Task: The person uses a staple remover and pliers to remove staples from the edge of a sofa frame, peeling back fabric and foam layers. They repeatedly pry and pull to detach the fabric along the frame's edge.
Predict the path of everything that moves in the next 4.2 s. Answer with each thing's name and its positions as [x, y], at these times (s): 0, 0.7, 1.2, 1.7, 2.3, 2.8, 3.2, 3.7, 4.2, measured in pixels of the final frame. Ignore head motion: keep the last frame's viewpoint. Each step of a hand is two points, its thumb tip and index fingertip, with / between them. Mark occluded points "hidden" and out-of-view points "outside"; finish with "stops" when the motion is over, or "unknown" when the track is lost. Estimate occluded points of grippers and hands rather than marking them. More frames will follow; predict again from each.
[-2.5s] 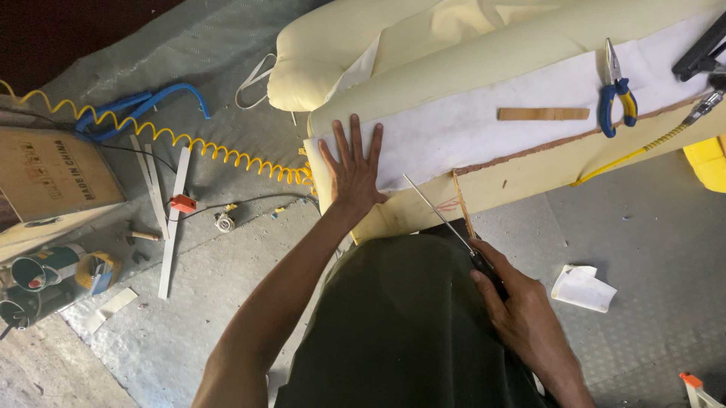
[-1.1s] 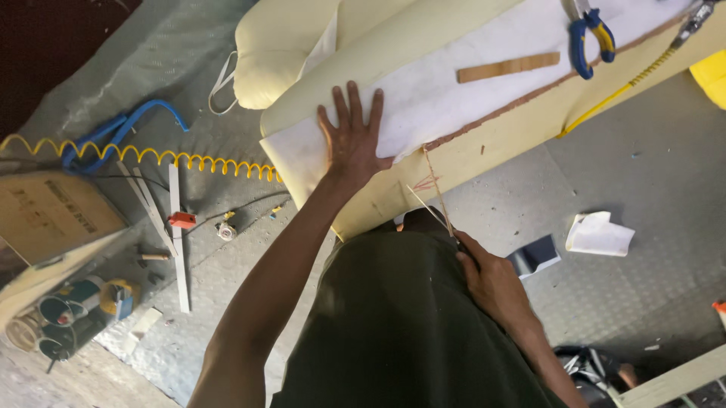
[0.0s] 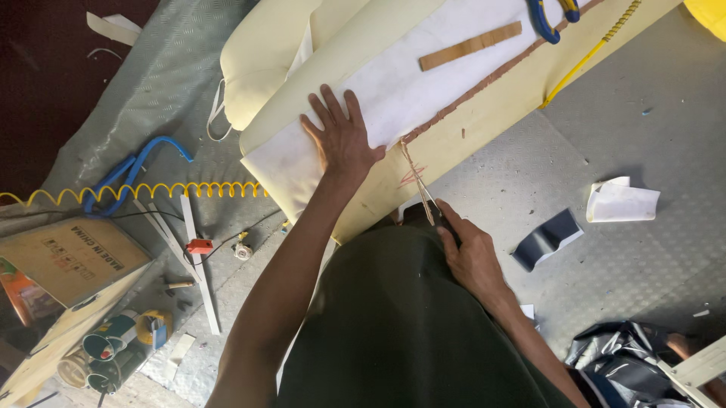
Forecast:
long screwdriver-style staple remover with dark handle: [431, 204] [424, 201] [415, 199] [412, 192] [415, 196] [415, 187] [416, 181] [415, 182] [414, 173]
left hand: [384, 152]/[345, 90] [390, 138]/[363, 78] stops
right hand: [439, 231]/[440, 199] [433, 229]/[434, 199] [417, 231]/[424, 186] [404, 230]/[418, 189] [423, 194]/[422, 171] [430, 219]/[424, 186] [433, 226]/[427, 182] [423, 224]/[421, 175] [426, 198]/[421, 171]

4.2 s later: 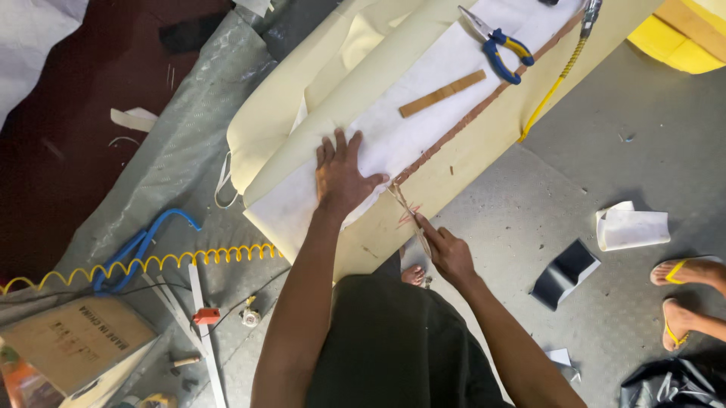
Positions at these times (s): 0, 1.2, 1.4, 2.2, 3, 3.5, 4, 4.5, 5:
long screwdriver-style staple remover with dark handle: [412, 214] [413, 219] [410, 221] [409, 215] [416, 224] [451, 198] [406, 180] [371, 167] [343, 156]
blue and yellow needle-nose pliers: [499, 45] [499, 45] [499, 45] [499, 45] [499, 45] [499, 45] [499, 45] [490, 37] [523, 87]
left hand: [386, 179]/[358, 132] [386, 180]/[358, 131] [387, 181]/[359, 134] [382, 179]/[352, 129] [380, 183]/[348, 134] [379, 195]/[378, 184] [315, 128]/[288, 129] [363, 190]/[320, 174] [378, 192]/[340, 155]
right hand: [427, 238]/[418, 212] [439, 257]/[418, 213] [434, 258]/[416, 212] [424, 234]/[410, 207] [436, 239]/[424, 219] [462, 248]/[487, 192] [471, 137]/[476, 108] [487, 85]/[499, 33] [520, 102]/[518, 108]

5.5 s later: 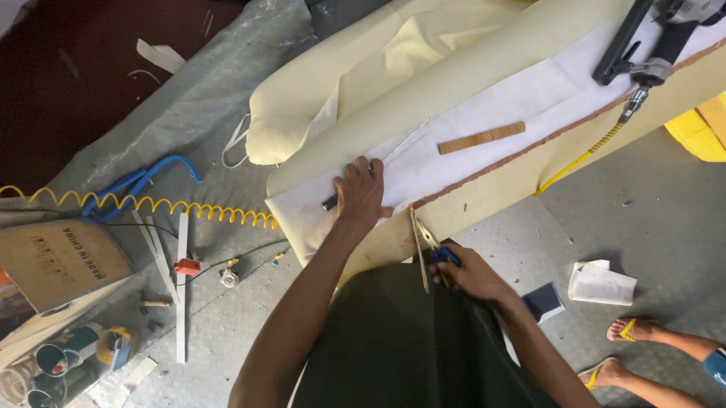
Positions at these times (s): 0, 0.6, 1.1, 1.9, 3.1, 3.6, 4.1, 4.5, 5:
blue and yellow needle-nose pliers: [437, 247] [419, 241] [416, 239] [532, 302] [417, 240] [494, 282] [461, 262] [428, 256] [416, 243]
left hand: [389, 213]/[372, 165] [390, 211]/[374, 164] [391, 212]/[374, 164] [397, 212]/[374, 163] [395, 208]/[373, 162] [404, 208]/[370, 166] [402, 203]/[372, 164] stops
right hand: [441, 264]/[438, 260] [422, 252]/[423, 236] [423, 255]/[423, 232] [528, 308]/[534, 297] [417, 244]/[414, 239] [493, 295]/[496, 281] [458, 273]/[461, 257] [428, 263]/[428, 248] [411, 247]/[416, 232]

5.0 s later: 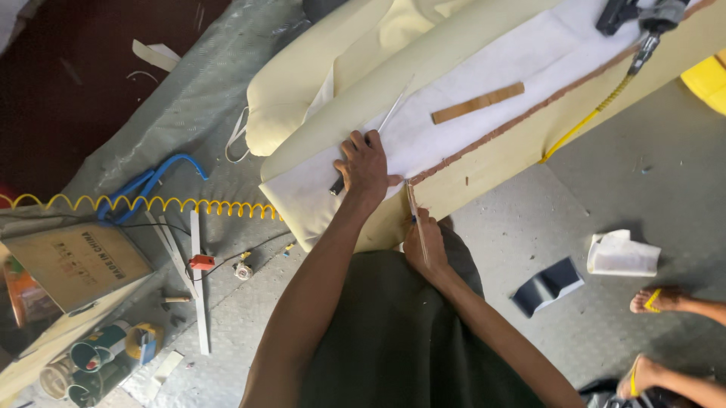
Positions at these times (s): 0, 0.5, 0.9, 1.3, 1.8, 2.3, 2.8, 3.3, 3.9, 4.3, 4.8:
long screwdriver-style staple remover with dark handle: [373, 137] [372, 139] [372, 136] [372, 138] [323, 180] [318, 178] [311, 188] [390, 164] [381, 263] [390, 252] [387, 252]
blue and yellow needle-nose pliers: [416, 219] [414, 214] [414, 215] [461, 255] [558, 257] [529, 116] [540, 53] [545, 59] stops
left hand: [400, 179]/[368, 142] [400, 181]/[367, 144] [401, 181]/[368, 143] [401, 187]/[368, 143] [346, 221]/[318, 173] [344, 213]/[317, 168] [318, 203]/[321, 198] [348, 178]/[311, 136] [338, 190]/[327, 174] [334, 186]/[320, 170] [329, 175]/[312, 173]
right hand: [413, 225]/[418, 209] [408, 222]/[419, 218] [409, 221]/[420, 219] [461, 271]/[468, 254] [540, 260]/[546, 257] [507, 130]/[526, 110] [507, 71]/[526, 42] [407, 221]/[403, 185] [406, 298]/[394, 263] [402, 275]/[394, 251] [396, 275]/[390, 249]

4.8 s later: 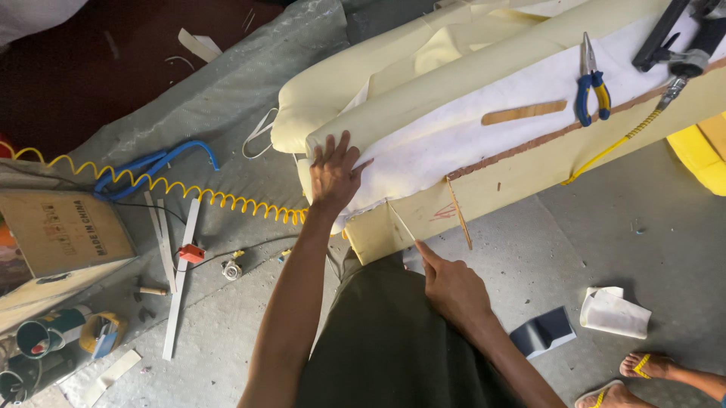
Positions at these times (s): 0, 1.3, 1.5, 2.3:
long screwdriver-style staple remover with dark handle: [417, 241] [412, 256] [411, 247] [411, 237]
right hand: [425, 264]/[420, 240] [426, 285]/[420, 257] [419, 271]/[414, 245] [428, 269]/[420, 240]

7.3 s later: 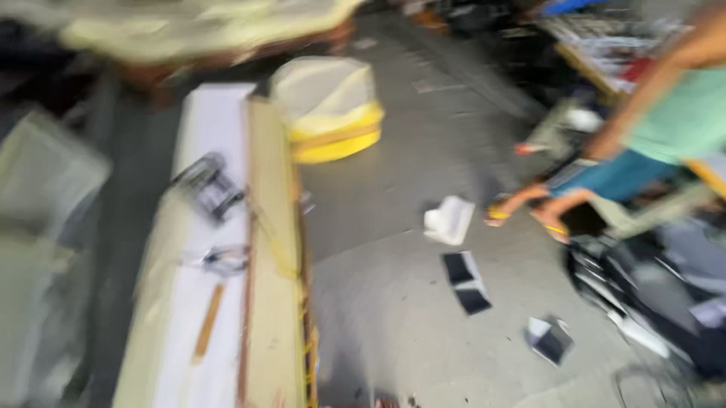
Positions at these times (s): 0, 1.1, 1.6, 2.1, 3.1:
left hand: [221, 372]/[204, 373] outside outside outside outside

